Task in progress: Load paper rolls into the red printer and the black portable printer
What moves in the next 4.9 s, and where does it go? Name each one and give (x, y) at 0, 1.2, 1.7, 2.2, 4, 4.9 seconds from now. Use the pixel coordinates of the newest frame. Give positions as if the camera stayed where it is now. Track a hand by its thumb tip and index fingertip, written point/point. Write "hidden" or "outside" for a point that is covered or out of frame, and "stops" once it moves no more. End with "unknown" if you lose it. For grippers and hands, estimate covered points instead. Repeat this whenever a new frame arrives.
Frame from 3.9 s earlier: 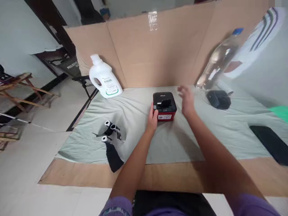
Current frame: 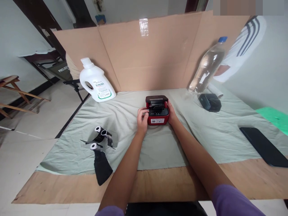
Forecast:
black paper roll with white core: hidden hidden (154, 101) (102, 108) (112, 115) (112, 115)
black paper roll with white core: (99, 130) (99, 130) (99, 130) (99, 130) (155, 100) (158, 110)
left hand: (147, 111)/(149, 112) (145, 113)/(145, 108) (146, 113)/(145, 107) (141, 110)/(145, 106) (142, 110)/(146, 107) (152, 117)/(156, 112)
right hand: (169, 100)/(163, 96) (157, 107)/(154, 108) (154, 104)/(154, 101) (103, 109)/(107, 107) (160, 98)/(151, 95) (160, 93)/(162, 99)

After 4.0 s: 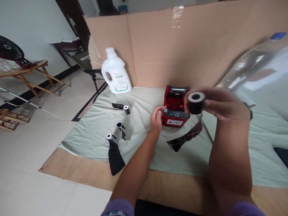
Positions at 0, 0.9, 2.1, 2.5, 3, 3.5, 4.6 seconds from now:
black paper roll with white core: (127, 110) (127, 110) (127, 110) (127, 110) (127, 110) (127, 111) (105, 128)
black paper roll with white core: (196, 103) (181, 112) hidden hidden hidden hidden hidden
left hand: (161, 110)/(165, 107) (172, 119)/(177, 115) (178, 124)/(179, 123) (171, 117)/(169, 108) (165, 110)/(165, 104) (126, 112)/(127, 109) (167, 107)/(164, 103)
right hand: (206, 102)/(186, 96) (185, 95)/(185, 101) (188, 107)/(188, 99) (187, 109)/(187, 99) (187, 109)/(187, 100) (187, 109)/(186, 100) (187, 109)/(193, 98)

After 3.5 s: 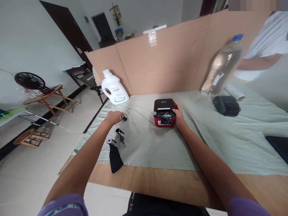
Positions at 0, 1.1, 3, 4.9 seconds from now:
red printer with black lid: (165, 113) (164, 113) (118, 102) (120, 108)
black portable printer: (226, 106) (226, 106) (226, 106) (205, 100)
black paper roll with white core: (123, 118) (105, 134) stops
left hand: (122, 119)/(123, 116) (154, 110)/(154, 107) unknown
right hand: (172, 109)/(172, 102) (173, 110)/(177, 99) (119, 109)/(126, 94) (209, 101)/(210, 102)

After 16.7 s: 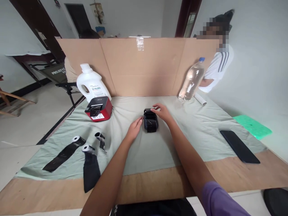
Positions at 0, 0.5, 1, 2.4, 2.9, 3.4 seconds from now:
black paper roll with long tail: (89, 149) (89, 149) (89, 149) (89, 149) (91, 152) (123, 114)
small black paper roll: (151, 118) (151, 118) (150, 116) (106, 123) (102, 125) (102, 125)
right hand: (151, 110)/(152, 107) (152, 113)/(151, 113) (154, 113)/(153, 113) (107, 126)/(106, 123) (77, 153)/(83, 148) (122, 114)/(124, 111)

